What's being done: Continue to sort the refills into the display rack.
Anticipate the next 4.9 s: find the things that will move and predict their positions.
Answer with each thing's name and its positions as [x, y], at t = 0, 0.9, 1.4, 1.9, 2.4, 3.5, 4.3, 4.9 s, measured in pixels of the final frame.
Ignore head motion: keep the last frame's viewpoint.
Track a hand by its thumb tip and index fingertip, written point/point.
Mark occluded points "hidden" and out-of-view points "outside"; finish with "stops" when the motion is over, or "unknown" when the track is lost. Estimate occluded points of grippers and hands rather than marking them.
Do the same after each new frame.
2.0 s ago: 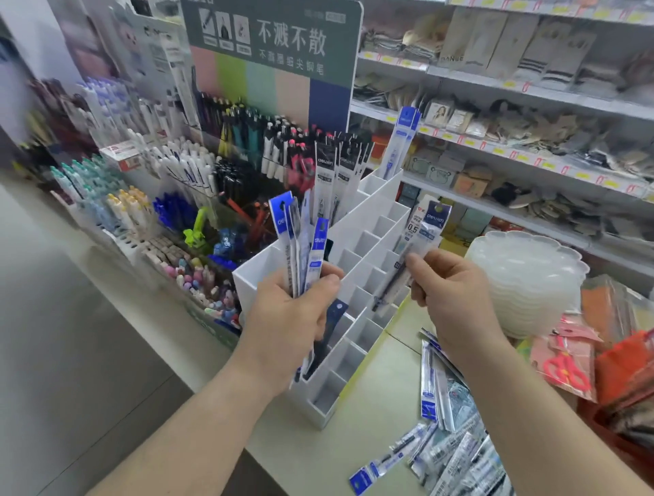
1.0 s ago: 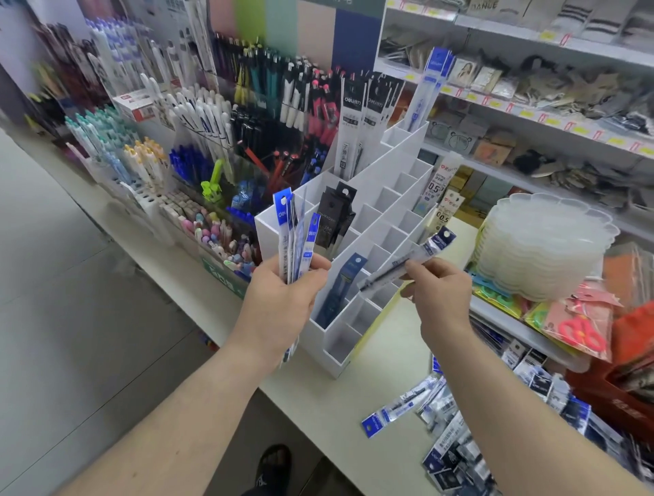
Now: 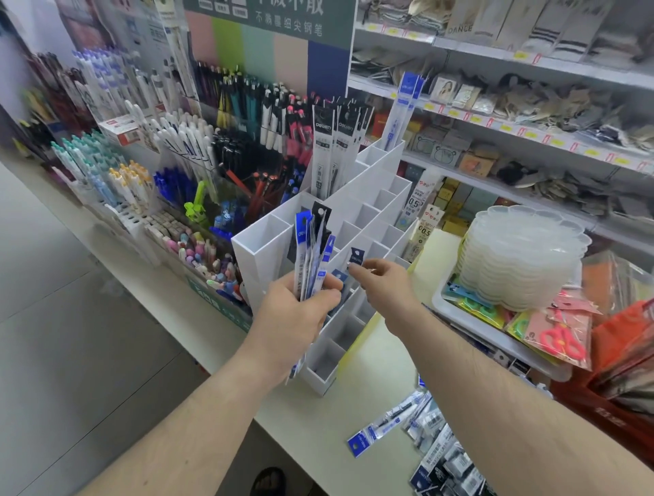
clear refill packet with blue top: [321, 274] [380, 303] [452, 329] [490, 312] [433, 267] hidden [369, 251] [369, 251]
periwinkle 0.5 refill packet: hidden [380, 257] [443, 295] [425, 298] [345, 241] [368, 281] [471, 292] [481, 297]
blue-and-white refill packets: [301, 274] [359, 265] [416, 299] [391, 291] [313, 229] [330, 279] [398, 301] [429, 316]
black-and-white refill packet: hidden [369, 261] [386, 283] [401, 303] [328, 235] [340, 289] [406, 312] [422, 298]
left hand: [332, 288]/[339, 289] [392, 300]/[419, 287] [451, 327]/[478, 313] [428, 304]/[442, 301] [344, 245]/[362, 243] [364, 285]/[382, 285] [414, 303]/[439, 298] [421, 311]/[436, 306]
right hand: [349, 261]/[353, 271] [421, 283]/[417, 284] [459, 298]/[451, 306] [494, 275]/[473, 278] [444, 251]/[442, 281] [406, 246]/[395, 260] [429, 281]/[432, 287] [440, 283]/[445, 298]

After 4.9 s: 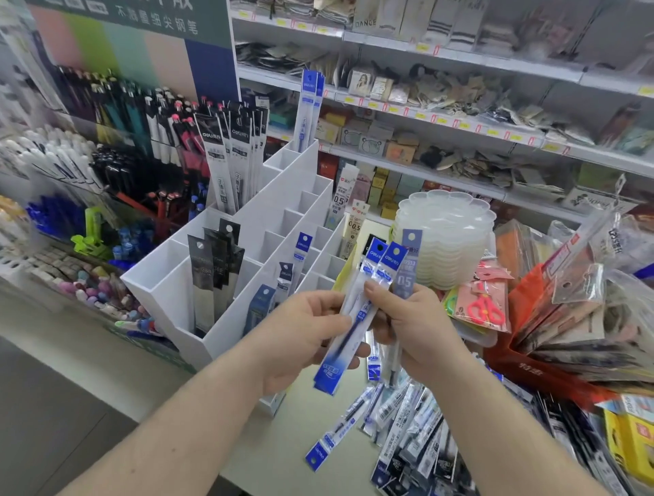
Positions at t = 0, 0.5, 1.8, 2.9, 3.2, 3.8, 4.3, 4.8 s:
periwinkle 0.5 refill packet: [403, 291] [392, 287] [324, 229] [382, 92] [351, 79] [315, 103] [347, 188] [341, 216]
blue-and-white refill packets: [358, 319] [351, 322] [306, 239] [340, 104] [322, 96] [303, 109] stops
black-and-white refill packet: [349, 302] [332, 306] [239, 282] [234, 162] [233, 171] [241, 173] [303, 216] [295, 236]
left hand: [350, 316]/[364, 308] [349, 316]/[345, 302] [262, 309]/[269, 303] [270, 172]/[277, 160] [267, 179]/[271, 167] [272, 180]/[279, 169] [338, 216]/[337, 216] [330, 251]/[336, 243]
right hand: [364, 283]/[370, 298] [357, 283]/[360, 295] [306, 237]/[307, 254] [350, 102]/[348, 110] [332, 90]/[331, 106] [295, 124]/[304, 140] [346, 157]/[312, 192] [357, 198]/[339, 214]

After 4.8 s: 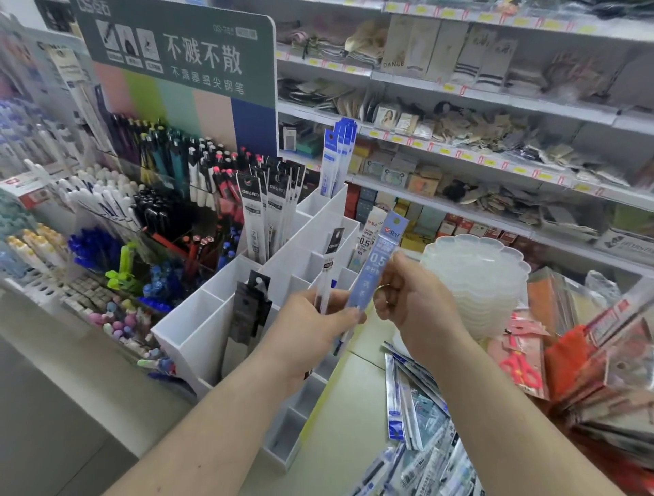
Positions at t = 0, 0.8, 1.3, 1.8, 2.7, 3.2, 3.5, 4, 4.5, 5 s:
periwinkle 0.5 refill packet: [372, 274] [433, 266] [378, 193] [357, 211] [360, 203] stops
black-and-white refill packet: [324, 291] [315, 303] [309, 288] [317, 308] [372, 215] [274, 190] [247, 220] [257, 221] hidden hidden
bundle of assorted refill packets: hidden hidden hidden hidden hidden hidden hidden hidden [418, 468] outside
pile of loose refill packets: [424, 445] [424, 445] [424, 445] [424, 445] [424, 445] [424, 445] [424, 445] [424, 445] [424, 445] outside
left hand: [359, 309]/[366, 302] [339, 311]/[350, 304] [335, 293]/[343, 285] [331, 299]/[355, 301] [240, 220]/[236, 212] [248, 174]/[269, 210] [242, 187]/[252, 208] [353, 321]/[361, 317] [430, 446]/[395, 404] [448, 471]/[422, 422]
right hand: [388, 253]/[369, 270] [447, 261]/[439, 263] [386, 185]/[376, 190] [364, 223]/[361, 222] [402, 178]/[404, 212] [292, 159]/[305, 190] [252, 197]/[276, 227] [347, 285]/[363, 310] [472, 467]/[473, 472] outside/[531, 482]

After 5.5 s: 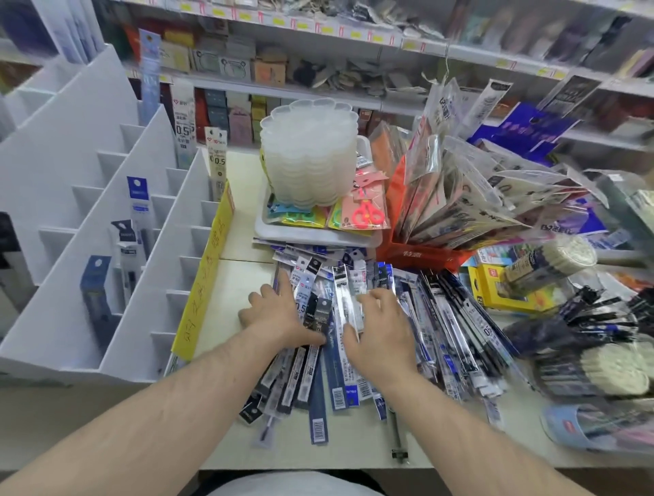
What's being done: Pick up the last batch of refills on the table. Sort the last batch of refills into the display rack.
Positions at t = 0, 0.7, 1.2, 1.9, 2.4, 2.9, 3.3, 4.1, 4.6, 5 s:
bundle of assorted refill packets: [291, 337] [245, 301] [235, 269] [215, 255] [191, 259] [227, 283] [229, 305] [212, 295] [210, 270] [206, 273]
long refill packet with blue end: [205, 393] [205, 393] [205, 393] [205, 393] [261, 373] hidden hidden hidden hidden hidden
pile of loose refill packets: [368, 332] [375, 327] [307, 336] stops
left hand: [328, 337]/[278, 270] [271, 296]/[260, 274] [257, 269]/[242, 231] [248, 264]/[234, 260] [226, 274]/[210, 278] [260, 301]/[249, 285] [263, 321]/[229, 272] [239, 275]/[233, 265] [224, 223]/[229, 222] [230, 246]/[241, 226]
right hand: [346, 322]/[357, 297] [319, 324]/[314, 318] [238, 357]/[257, 279] [209, 326]/[222, 276] [262, 388]/[255, 359] [243, 345]/[232, 295] [225, 343]/[228, 293] [284, 238]/[273, 242] [256, 271]/[247, 244] [211, 333]/[199, 290]

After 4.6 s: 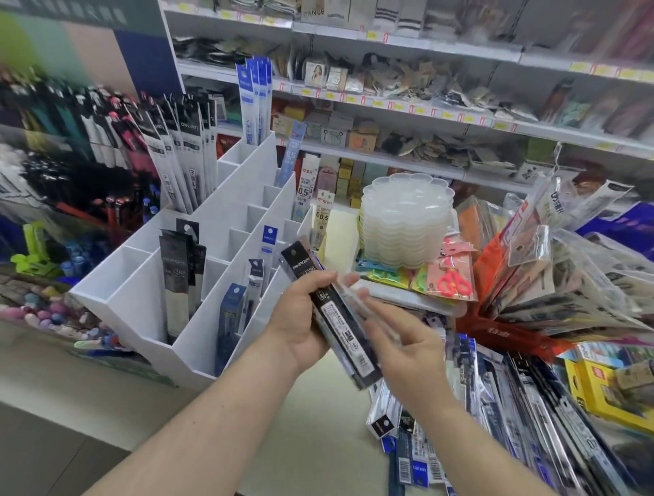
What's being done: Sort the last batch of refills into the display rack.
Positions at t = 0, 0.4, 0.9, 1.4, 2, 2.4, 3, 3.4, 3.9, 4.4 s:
bundle of assorted refill packets: [332, 315] [340, 319] [317, 308] [299, 315] [297, 314] [292, 309] [302, 314] [299, 307] [245, 282] [223, 284]
pair of blue-topped refill packets: hidden hidden [327, 296] [324, 314] [335, 283] [356, 292] [345, 301] [332, 303] [341, 263] [285, 227]
left hand: [342, 276]/[345, 276] [358, 299]/[368, 284] [343, 330]/[358, 316] [324, 327]/[343, 296] [326, 314]/[322, 283] [314, 310]/[326, 298] [332, 308]/[350, 296] [329, 308]/[320, 282] [269, 283]/[256, 272] [246, 287]/[236, 273]
right hand: [361, 322]/[359, 298] [323, 370]/[316, 329] [313, 385]/[326, 347] [318, 295]/[332, 304] [302, 285]/[311, 289] [343, 273]/[336, 273] [343, 255]/[321, 276] [336, 274]/[313, 275] [334, 245]/[329, 254] [278, 222]/[280, 222]

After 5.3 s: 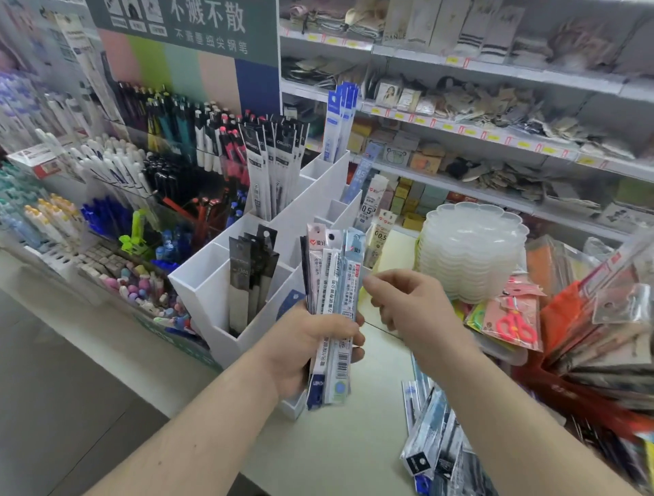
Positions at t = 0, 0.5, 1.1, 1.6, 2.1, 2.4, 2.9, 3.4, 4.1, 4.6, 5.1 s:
bundle of assorted refill packets: [329, 315] [362, 331] [370, 327] [367, 327] [367, 329] [367, 333] [358, 332] [376, 344] [351, 319] [368, 319] [365, 297]
teal 0.5 refill packet: [347, 312] [417, 335] [416, 340] [401, 328] [425, 330] [423, 329] [432, 325] [443, 320] [450, 334] [419, 316] [403, 297]
teal 0.5 refill packet: hidden [395, 335] [403, 338] [396, 331] [392, 337] [387, 337] [393, 348] [407, 354] [386, 313] [407, 317] [398, 297]
left hand: [357, 337]/[364, 313] [392, 350]/[396, 321] [410, 334]/[400, 311] [404, 341]/[397, 307] [395, 343]/[395, 315] [406, 353]/[405, 318] [394, 350]/[398, 321] [417, 375]/[411, 330] [387, 340]/[385, 301] [410, 334]/[407, 299] [396, 318]/[389, 284]
right hand: [361, 279]/[362, 287] [404, 307]/[394, 305] [403, 320]/[403, 317] [394, 322]/[378, 312] [407, 316]/[401, 312] [391, 316]/[389, 325] [391, 319]/[405, 330] [404, 310]/[402, 305] [411, 317]/[396, 307] [407, 288]/[395, 289] [448, 254]/[400, 283]

